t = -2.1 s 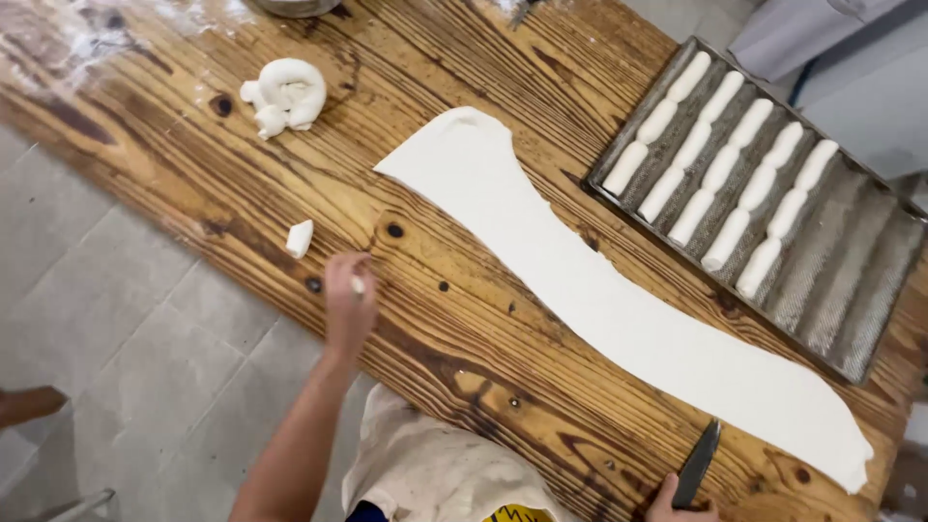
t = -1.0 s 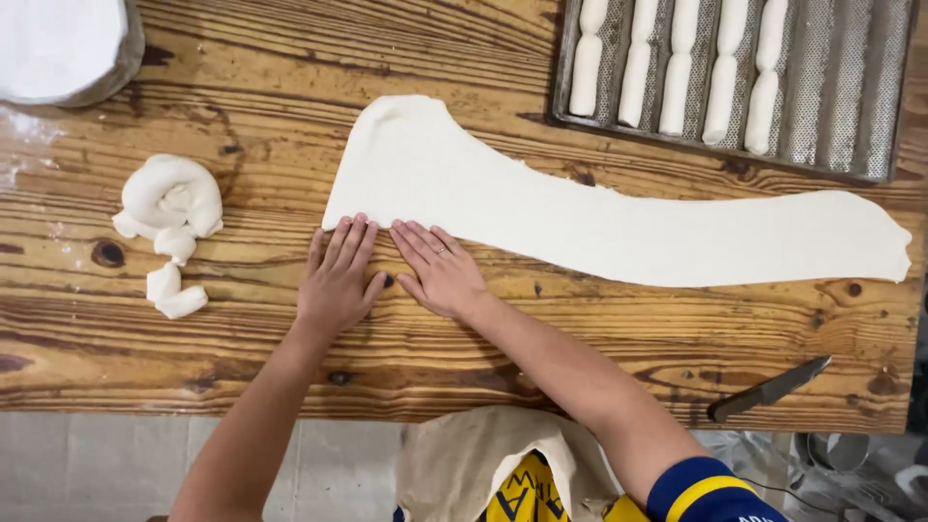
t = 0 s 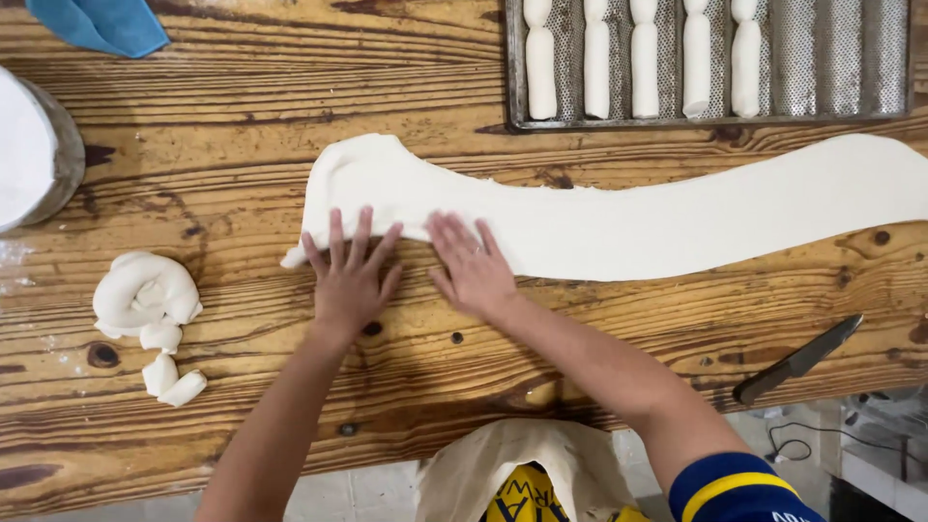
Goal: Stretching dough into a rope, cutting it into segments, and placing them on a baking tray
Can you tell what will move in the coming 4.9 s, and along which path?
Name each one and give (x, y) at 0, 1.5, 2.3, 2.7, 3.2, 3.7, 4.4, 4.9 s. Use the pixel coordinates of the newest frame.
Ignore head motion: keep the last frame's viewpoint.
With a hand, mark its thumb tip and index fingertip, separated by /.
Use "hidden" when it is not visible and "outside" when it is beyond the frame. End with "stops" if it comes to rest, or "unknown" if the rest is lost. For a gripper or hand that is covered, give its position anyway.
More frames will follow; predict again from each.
dark-bladed kitchen knife: (798, 360) (798, 360) (798, 360) (798, 360) (798, 360) (798, 360) (798, 360) (817, 348)
long flat dough sheet: (602, 232) (632, 208) (662, 198) (680, 192) (689, 184) (669, 187) (622, 193) (675, 194)
left hand: (402, 269)/(400, 225) (601, 256)/(617, 210) (703, 249)/(724, 197) (765, 249)/(769, 204) (816, 233)/(840, 196) (854, 211)/(889, 164) (788, 210)/(812, 169) (546, 221)/(532, 180)
right hand: (428, 269)/(431, 220) (668, 203)/(701, 165) (739, 198)/(763, 156) (804, 175)/(838, 138) (826, 199)/(843, 159) (886, 168)/(914, 130) (919, 156)/outside (754, 365)/(779, 356)

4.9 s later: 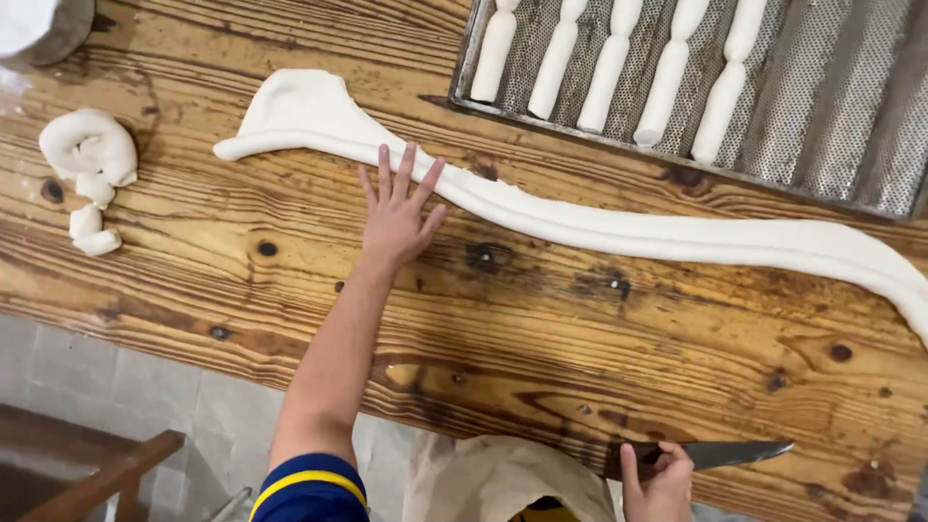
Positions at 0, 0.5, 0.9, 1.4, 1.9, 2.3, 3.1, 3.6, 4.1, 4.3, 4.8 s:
dark-bladed kitchen knife: (703, 455) (709, 453) (726, 447) (288, 98) (244, 91) (309, 110) (620, 223) outside outside outside (910, 407)
long flat dough sheet: (566, 220) (553, 213) (548, 209) (512, 211) (480, 207) (474, 195) (493, 206) (504, 208) (574, 220) (570, 218) (549, 208)
left hand: (444, 209)/(438, 162) (338, 169)/(320, 124) (284, 161)/(273, 120) (281, 158)/(278, 120) (278, 155)/(277, 120) (282, 155)/(283, 121) (354, 188)/(349, 154) (672, 304)/(703, 269) (893, 322)/outside (885, 303)/(920, 265) (916, 324)/outside
right hand: (630, 445)/(665, 449) (666, 442)/(717, 470) (688, 426)/(713, 434) (338, 122)/(310, 96) (294, 92)/(257, 98) (369, 128)/(332, 121) (713, 226)/(622, 214) outside outside outside (902, 445)/(917, 394)

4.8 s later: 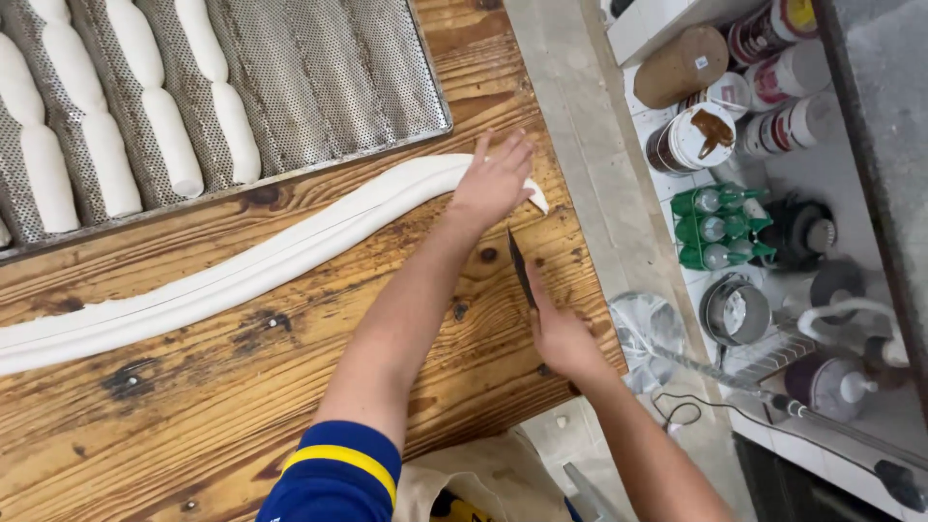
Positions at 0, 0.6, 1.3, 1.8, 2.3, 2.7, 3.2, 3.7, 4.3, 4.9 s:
dark-bladed kitchen knife: (525, 283) (532, 326) (434, 293) (414, 217) (442, 187) (435, 220) (300, 303) (282, 342) (238, 293) (14, 438)
small dough end lump: (531, 191) (412, 283) outside stops
left hand: (534, 199)/(528, 167) (425, 267)/(426, 267) (143, 459)/(86, 473) (368, 352)/(343, 321) (351, 234)/(277, 223) (325, 291)/(291, 271) (267, 424)/(256, 413) (176, 471)/(180, 462) (64, 358)/outside outside
right hand: (537, 315)/(530, 267) (521, 358)/(522, 316) (419, 348)/(414, 310) (431, 228)/(414, 203) (450, 195)/(434, 179) (406, 256)/(400, 224) (279, 356)/(256, 298) (242, 449)/(216, 393) (203, 338)/(184, 320) outside

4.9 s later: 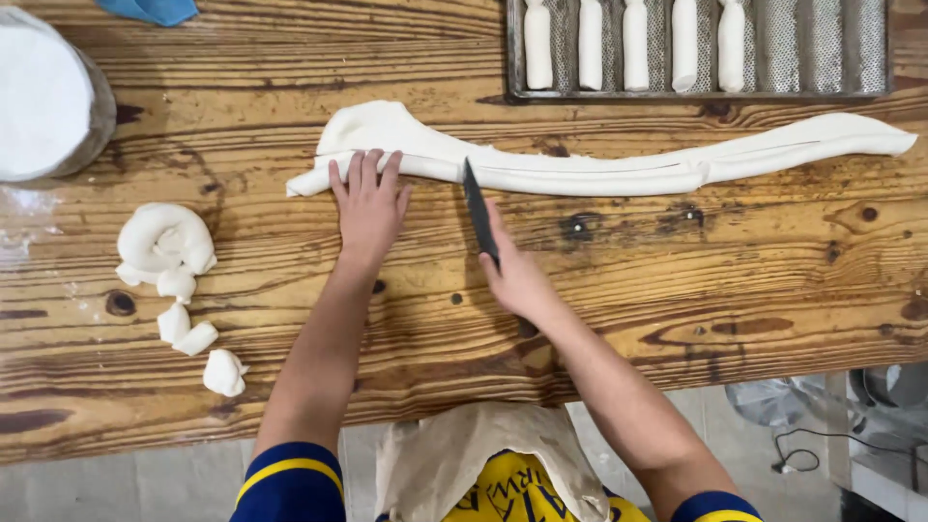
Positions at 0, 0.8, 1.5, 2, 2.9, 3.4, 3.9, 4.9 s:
dark-bladed kitchen knife: (487, 239) (481, 317) (513, 293) (697, 274) (719, 278) stops
rolled dough rope: (587, 184) (587, 184) (587, 184) (587, 184) (549, 258) (444, 234) (443, 274) (431, 259)
small dough end lump: (223, 373) (209, 373) (197, 374) (196, 363) (195, 343) stops
short rolled dough offcut: (374, 168) (258, 201) (231, 299) (204, 262) (208, 281) stops
left hand: (406, 195)/(400, 157) (273, 207)/(263, 178) (263, 304)/(203, 285) (227, 265)/(173, 227) (493, 250)/(472, 238) (504, 230)/(482, 183) (471, 300)/(450, 253) (385, 270)/(334, 235)
right hand: (478, 257)/(486, 199) (463, 335)/(459, 283) (505, 330)/(503, 293) (707, 295)/(717, 270) (602, 237)/(594, 238) (505, 233)/(514, 186) (508, 303)/(528, 257) (532, 229)/(543, 186)

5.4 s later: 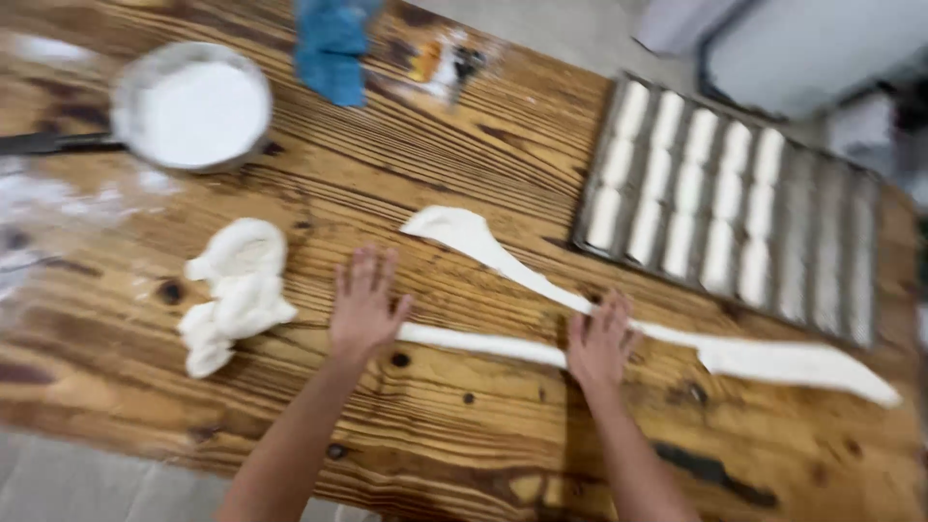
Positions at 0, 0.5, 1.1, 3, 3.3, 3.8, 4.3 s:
rolled dough rope: (471, 342) (470, 399) (499, 352) (485, 357) (482, 393) (484, 434) (475, 418)
left hand: (411, 299)/(394, 251) (409, 380)/(392, 329) (537, 339)/(539, 300) (418, 308)/(392, 265) (403, 378)/(387, 331) (395, 446)/(374, 397) (407, 410)/(386, 363)
right hand: (576, 317)/(605, 302) (565, 410)/(599, 377) (528, 325)/(556, 294) (596, 341)/(633, 320) (576, 403)/(596, 387) (558, 462)/(587, 430) (560, 450)/(588, 416)

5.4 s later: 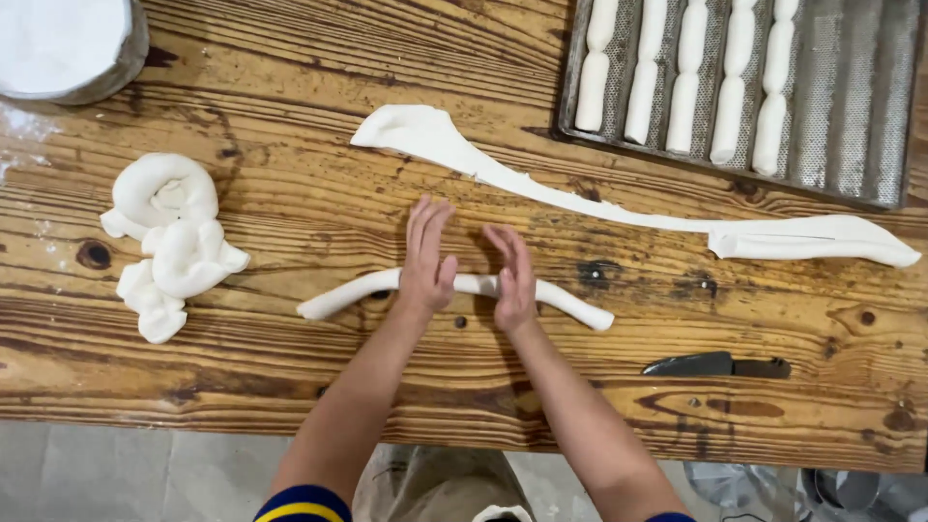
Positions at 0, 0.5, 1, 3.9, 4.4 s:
rolled dough rope: (461, 283) (460, 301) (461, 286) (440, 300) (451, 273)
left hand: (446, 258)/(451, 210) (440, 278)/(452, 231) (445, 253)/(455, 208) (431, 350)/(441, 291) (495, 304)/(512, 250)
right hand: (507, 271)/(504, 228) (521, 266)/(508, 224) (507, 248)/(499, 205) unknown

